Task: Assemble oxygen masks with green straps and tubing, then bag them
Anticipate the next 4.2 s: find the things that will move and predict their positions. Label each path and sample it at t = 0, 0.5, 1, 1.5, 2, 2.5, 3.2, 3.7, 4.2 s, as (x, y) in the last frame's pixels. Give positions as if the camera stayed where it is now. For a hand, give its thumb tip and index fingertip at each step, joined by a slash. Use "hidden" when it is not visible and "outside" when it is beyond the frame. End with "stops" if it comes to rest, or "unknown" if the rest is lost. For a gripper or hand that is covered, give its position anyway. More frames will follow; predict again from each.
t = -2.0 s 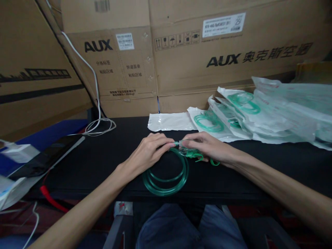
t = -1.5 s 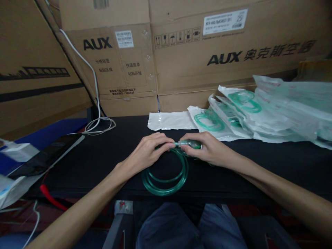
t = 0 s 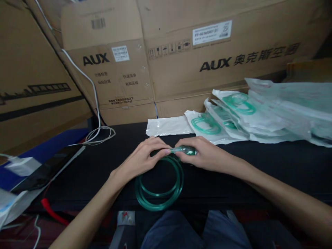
oxygen mask with green tubing: (166, 174) (163, 175) (173, 164) (174, 136) (184, 134) (186, 132) (190, 131) (196, 139) (197, 140)
left hand: (170, 153)/(172, 151) (165, 160)/(163, 154) (158, 153)/(162, 152) (159, 126)/(161, 129) (181, 135)/(179, 132) (178, 134)/(182, 133) (191, 144)/(190, 157) (192, 148)/(190, 159) (191, 150)/(184, 162)
right hand: (177, 155)/(175, 157) (174, 147)/(182, 152) (175, 138)/(186, 149) (186, 118)/(186, 122) (188, 118)/(185, 123) (185, 123)/(182, 128) (190, 122)/(185, 124) (197, 129)/(195, 133) (190, 139)/(190, 139)

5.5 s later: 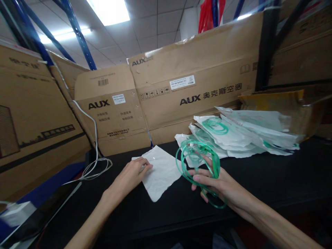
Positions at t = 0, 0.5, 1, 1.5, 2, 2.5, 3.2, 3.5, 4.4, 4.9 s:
oxygen mask with green tubing: (198, 163) (198, 165) (198, 165) (197, 165) (174, 172) (184, 176) (183, 179) (182, 180) (176, 168) (177, 173)
white plastic pouch: (158, 171) (159, 172) (159, 171) (160, 169) (153, 159) (155, 157) (148, 152) (152, 152) (143, 147) (141, 165)
left hand: (153, 165)/(152, 170) (149, 206)/(159, 180) (151, 199)/(156, 188) (153, 189)/(159, 185) (163, 177)/(164, 175) (162, 165)/(165, 164) (170, 163)/(174, 160) (170, 165)/(174, 162) (173, 173)/(176, 170) (165, 166)/(168, 164)
right hand: (192, 177)/(197, 152) (194, 177)/(197, 152) (193, 177)/(196, 153) (193, 177)/(198, 153) (172, 189)/(169, 156) (181, 191)/(177, 160) (178, 187)/(173, 169) (176, 189)/(171, 173) (172, 174)/(170, 173) (171, 184)/(169, 175)

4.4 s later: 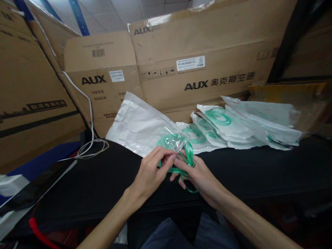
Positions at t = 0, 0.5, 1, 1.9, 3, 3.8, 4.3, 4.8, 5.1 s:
oxygen mask with green tubing: (176, 154) (177, 159) (176, 158) (163, 152) (168, 147) (251, 72) hidden hidden hidden
white plastic pouch: (143, 129) (139, 148) (158, 146) (169, 158) (171, 154) (258, 74) (276, 117) (263, 123) (267, 127)
left hand: (173, 158)/(176, 156) (166, 151)/(168, 148) (172, 163)/(175, 162) (180, 177)/(185, 179) (165, 156)/(163, 152) (181, 148)/(179, 147) (180, 151)/(177, 147) unknown
right hand: (173, 158)/(169, 158) (171, 168)/(167, 160) (171, 161)/(170, 166) (165, 164)/(170, 165) (189, 162)/(185, 143) (292, 61)/(278, 64) (298, 94)/(279, 99) (268, 111)/(269, 114) (285, 133)/(289, 137)

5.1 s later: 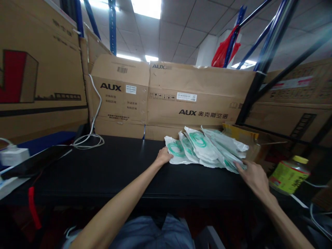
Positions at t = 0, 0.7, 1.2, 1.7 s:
left hand: (174, 154)/(171, 151) (172, 153)/(170, 150) (172, 162)/(173, 156) (171, 248)/(181, 241)
right hand: (236, 160)/(239, 163) (222, 156)/(225, 153) (204, 212)/(195, 204) (179, 234)/(175, 229)

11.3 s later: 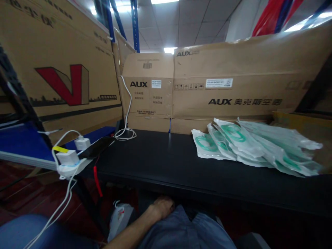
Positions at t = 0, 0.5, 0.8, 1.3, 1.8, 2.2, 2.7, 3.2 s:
white pouch with green mask inside: (206, 144) (206, 144) (206, 144) (206, 144) (206, 144) (206, 144) (203, 139) (197, 140)
left hand: (175, 212)/(174, 206) (176, 211)/(175, 210) (173, 209)/(175, 212) (200, 142)/(195, 146) (197, 145)/(194, 143) (195, 142)/(192, 146) (191, 141)/(190, 146) (188, 131)/(186, 135)

